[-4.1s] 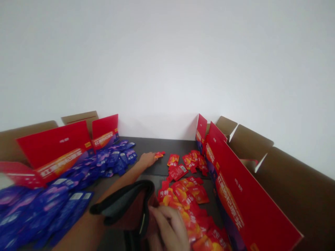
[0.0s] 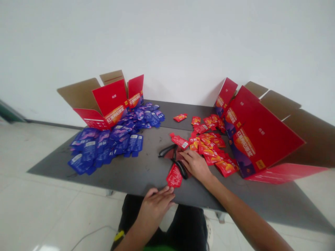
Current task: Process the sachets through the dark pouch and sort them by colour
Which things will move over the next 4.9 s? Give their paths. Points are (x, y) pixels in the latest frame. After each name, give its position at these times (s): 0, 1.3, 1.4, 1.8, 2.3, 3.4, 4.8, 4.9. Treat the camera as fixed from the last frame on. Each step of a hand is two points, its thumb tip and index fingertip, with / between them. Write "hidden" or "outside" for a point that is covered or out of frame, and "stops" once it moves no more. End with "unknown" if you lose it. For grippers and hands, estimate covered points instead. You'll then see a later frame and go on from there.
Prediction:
dark brown cloth pouch with black trim: (175, 158) (164, 179) (171, 164) (163, 184) (192, 159) (194, 165) (166, 173) (168, 162)
red and orange sachet: (174, 177) (178, 167) (173, 179) (178, 169) (177, 175) (177, 176) (172, 184) (174, 179)
left hand: (174, 202)/(177, 197) (174, 201)/(176, 198) (174, 201)/(177, 198) (173, 201)/(176, 199) (177, 193)/(179, 188) (172, 195)/(177, 182) (174, 203)/(178, 194) (174, 203)/(179, 193)
right hand: (181, 164)/(177, 158) (175, 178)/(170, 171) (179, 167)/(175, 161) (175, 181)/(169, 173) (202, 162)/(200, 153) (202, 166)/(200, 159) (174, 172)/(169, 167) (176, 165)/(172, 159)

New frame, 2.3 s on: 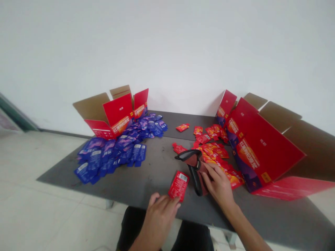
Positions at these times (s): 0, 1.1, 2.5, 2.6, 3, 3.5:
dark brown cloth pouch with black trim: (194, 169) (196, 176) (167, 184) (170, 172) (165, 192) (181, 156)
red and orange sachet: (178, 186) (178, 187) (173, 196) (175, 191) (177, 178) (178, 181)
left hand: (178, 206)/(181, 201) (174, 208)/(179, 194) (175, 217)/(180, 208) (176, 217)/(181, 207) (176, 218)/(180, 209) (183, 194)/(179, 182)
right hand: (204, 173)/(202, 163) (205, 178)/(202, 170) (176, 184)/(171, 177) (178, 175)/(173, 170) (175, 189)/(169, 183) (191, 161)/(187, 153)

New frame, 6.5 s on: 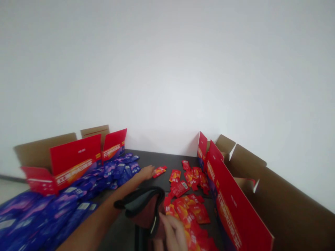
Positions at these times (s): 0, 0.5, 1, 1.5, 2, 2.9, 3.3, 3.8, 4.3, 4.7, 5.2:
dark brown cloth pouch with black trim: hidden hidden (156, 214) (146, 220) outside (121, 250) outside outside (119, 250) outside outside
red and orange sachet: (159, 172) (162, 169) (148, 205) outside outside outside outside outside outside outside outside

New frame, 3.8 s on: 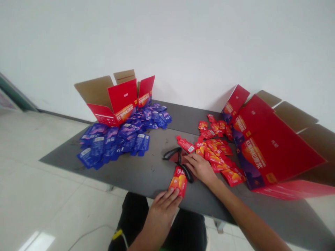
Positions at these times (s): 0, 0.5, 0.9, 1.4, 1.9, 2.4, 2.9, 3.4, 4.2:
dark brown cloth pouch with black trim: (179, 160) (179, 159) (175, 165) (176, 161) (177, 160) (177, 163) (177, 162) (178, 162) (172, 174)
red and orange sachet: (178, 181) (179, 182) (178, 184) (178, 183) (179, 183) (178, 185) (178, 185) (178, 185) (176, 189)
right hand: (187, 168)/(182, 161) (185, 166)/(181, 159) (184, 170)/(179, 164) (183, 170)/(178, 163) (184, 167)/(180, 160) (184, 168)/(179, 161) (184, 167)/(180, 160) (185, 167)/(180, 160) (180, 176)/(176, 169)

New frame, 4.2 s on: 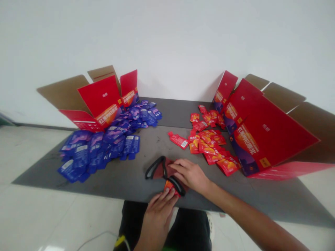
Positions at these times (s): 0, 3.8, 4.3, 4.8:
dark brown cloth pouch with black trim: (165, 173) hidden hidden (214, 178)
left hand: (170, 206)/(179, 198) (186, 130)/(182, 128) (176, 147)/(176, 138) (176, 148)/(170, 148)

